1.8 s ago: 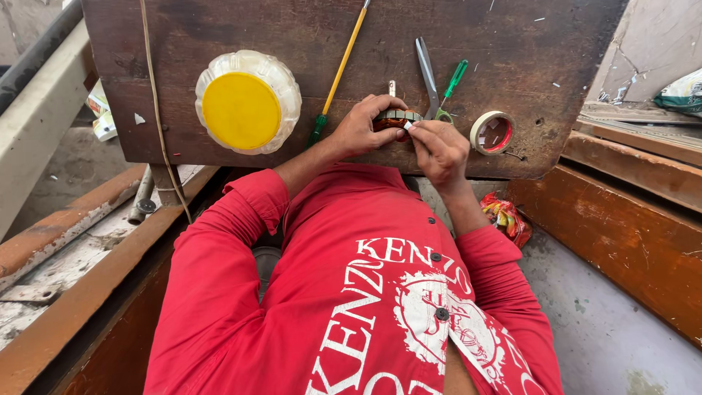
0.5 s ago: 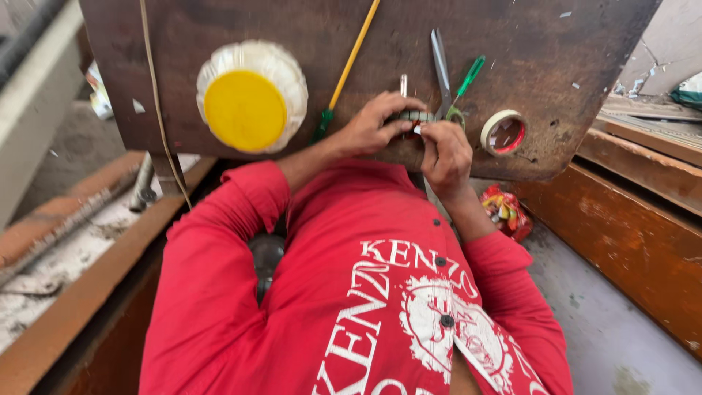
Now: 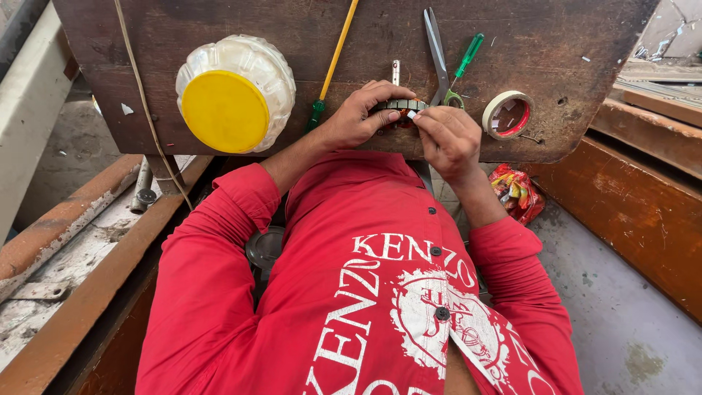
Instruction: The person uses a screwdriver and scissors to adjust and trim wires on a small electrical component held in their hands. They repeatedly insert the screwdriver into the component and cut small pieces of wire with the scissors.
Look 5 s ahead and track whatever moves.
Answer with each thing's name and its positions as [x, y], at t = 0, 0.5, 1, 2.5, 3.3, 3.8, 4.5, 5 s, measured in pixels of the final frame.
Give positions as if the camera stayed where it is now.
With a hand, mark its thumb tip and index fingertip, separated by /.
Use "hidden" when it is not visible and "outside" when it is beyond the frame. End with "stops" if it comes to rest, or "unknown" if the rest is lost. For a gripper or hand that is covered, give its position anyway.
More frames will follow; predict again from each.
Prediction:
copper-wound motor stator with shaft: [401, 110] [398, 109] [403, 106] [407, 109] [409, 137] [414, 135] [410, 104] [410, 136]
short green-handled screwdriver: [462, 68] [462, 68] [462, 68] [462, 68] [462, 68] [462, 68] [466, 48] [536, 101]
left hand: [398, 116]/[411, 96] [400, 115]/[410, 96] [406, 112]/[411, 99] [412, 120]/[416, 99] [406, 154]/[408, 133] [413, 149]/[422, 132] [413, 104]/[407, 88] [396, 141]/[402, 125]
right hand: [420, 120]/[419, 116] [420, 120]/[419, 113] [418, 120]/[414, 112] [424, 115]/[436, 98] [413, 151]/[423, 131] [419, 147]/[426, 126] [462, 49]/[471, 51] [491, 98]/[503, 92]

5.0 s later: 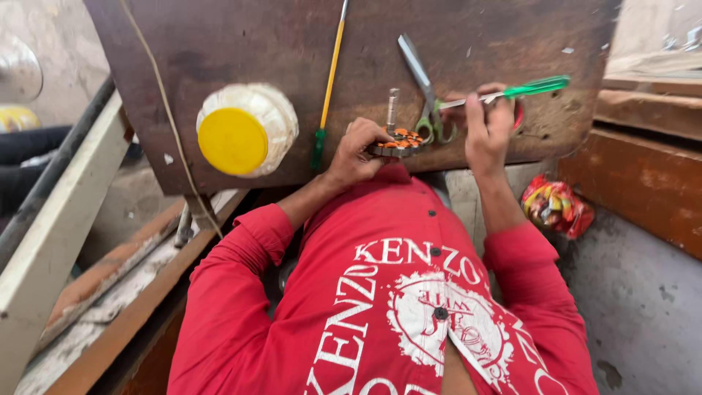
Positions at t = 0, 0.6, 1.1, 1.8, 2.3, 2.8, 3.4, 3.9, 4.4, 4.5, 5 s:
copper-wound motor stator with shaft: [397, 144] [409, 167] [407, 171] [415, 169] [419, 170] [413, 167] [412, 163] stops
short green-handled screwdriver: [509, 92] [502, 210] [497, 181] [524, 225] [529, 218] [517, 219] [496, 224] [494, 228] [496, 222] [494, 216] [512, 232]
left hand: [386, 151]/[386, 135] [402, 185]/[398, 166] [406, 190]/[403, 169] [408, 195]/[403, 165] [408, 191]/[404, 172] [405, 188]/[400, 168] [406, 183]/[400, 160] stops
right hand: [467, 98]/[477, 91] [446, 191]/[470, 187] [442, 175]/[453, 174] [456, 204]/[477, 201] [458, 198]/[476, 195] [450, 195]/[465, 194] [446, 188]/[456, 189] [443, 194]/[454, 196] [445, 191]/[453, 194] [441, 192]/[448, 194] [453, 194]/[465, 193]

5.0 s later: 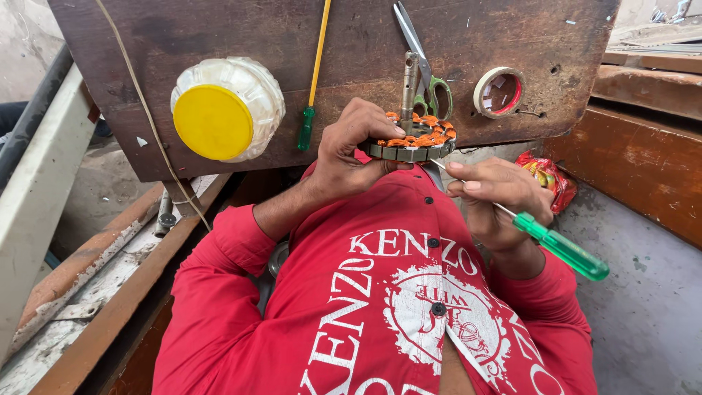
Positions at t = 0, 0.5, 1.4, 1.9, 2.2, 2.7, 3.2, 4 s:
copper-wound motor stator with shaft: [409, 142] [411, 142] [392, 90] [385, 95] [389, 99] [388, 99] [391, 99] [386, 94]
short green-handled screwdriver: [522, 222] [504, 204] [462, 66] [437, 76] [469, 87] [457, 76] [475, 31] [425, 26]
left hand: [407, 164]/[398, 136] [407, 162]/[400, 135] [400, 108]/[391, 86] [395, 105]/[391, 83] [395, 109]/[395, 82] [395, 113]/[401, 86] [393, 110]/[399, 85] [389, 102]/[393, 79]
right hand: [459, 179]/[473, 179] [450, 172]/[456, 174] [414, 85]/[418, 77] [405, 92]/[409, 86] [417, 93]/[426, 86] [418, 92]/[422, 86] [426, 76]/[427, 65] [483, 92]/[490, 83]

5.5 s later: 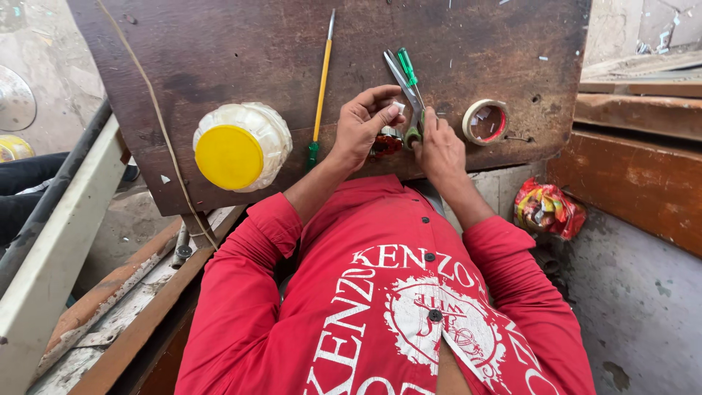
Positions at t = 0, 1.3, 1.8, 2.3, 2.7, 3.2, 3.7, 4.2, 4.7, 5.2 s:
green-handled scissors: [416, 106] [419, 137] [417, 134] [415, 130] [452, 108] stops
small white insulation paper piece: [398, 109] [411, 113] [410, 113] [411, 114] [419, 122] [420, 130] [416, 121] stops
left hand: [395, 108]/[398, 93] [407, 112]/[411, 103] [406, 113]/[409, 103] [405, 113]/[408, 103] [413, 123]/[419, 115] [415, 130]/[418, 123] [410, 122]/[412, 116] [408, 126]/[410, 115] [412, 129]/[409, 105] [410, 129]/[406, 103]
right hand: [414, 145]/[430, 108] [404, 182]/[425, 128] [401, 184]/[429, 127] [401, 179]/[427, 127] [442, 143]/[452, 121] [426, 129]/[425, 123] [425, 123]/[419, 115] [423, 125]/[418, 117] [424, 125]/[422, 114] [422, 131]/[419, 117]

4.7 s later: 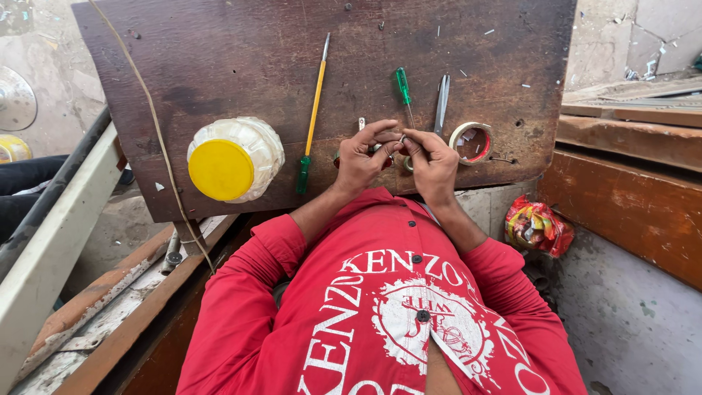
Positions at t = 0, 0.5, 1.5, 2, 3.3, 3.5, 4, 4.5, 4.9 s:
copper-wound motor stator with shaft: [382, 155] [382, 155] [362, 147] [355, 145] stops
small white insulation paper piece: [401, 138] [398, 141] [380, 155] [369, 149] stops
left hand: [397, 144]/[393, 121] [394, 144]/[391, 119] [361, 157]/[359, 137] [364, 158]/[366, 135] [365, 151]/[364, 135] stops
right hand: [408, 140]/[406, 130] [405, 146]/[403, 132] [387, 161]/[386, 156] [380, 154]/[373, 148] [372, 151]/[367, 143] [372, 150]/[366, 143] [369, 148]/[372, 126] [374, 147]/[369, 140] [373, 145]/[370, 138]

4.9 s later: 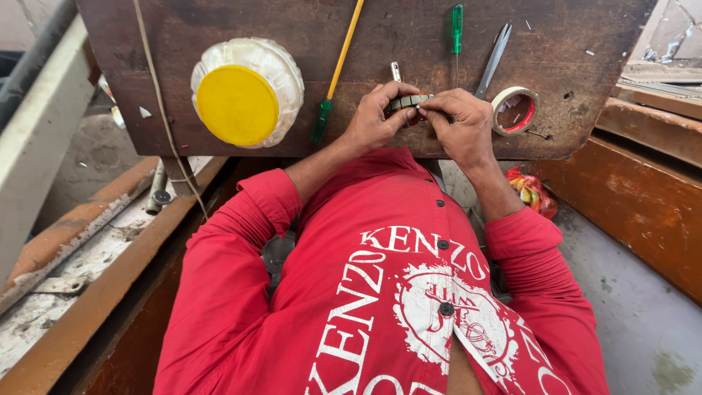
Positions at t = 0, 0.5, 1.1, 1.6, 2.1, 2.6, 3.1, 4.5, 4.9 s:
copper-wound motor stator with shaft: [410, 105] [410, 133] [416, 130] [417, 107] [417, 107] [417, 103] [412, 104] [414, 102] [414, 108]
short green-handled screwdriver: [456, 48] [456, 48] [456, 48] [456, 48] [456, 48] [514, 57] [480, 87] [474, 109] [496, 89]
left hand: [414, 112]/[416, 94] [410, 150]/[410, 125] [413, 143]/[418, 119] [418, 114]/[424, 94] [414, 118]/[412, 88] [418, 113]/[417, 87] [413, 112]/[420, 90] [424, 111]/[423, 89] [416, 120]/[427, 94]
right hand: [424, 109]/[423, 100] [423, 143]/[429, 121] [425, 141]/[434, 122] [433, 114]/[437, 106] [453, 97]/[455, 90] [480, 70]/[481, 67] [435, 98]/[452, 88] [433, 105]/[440, 106] [448, 100]/[457, 96]

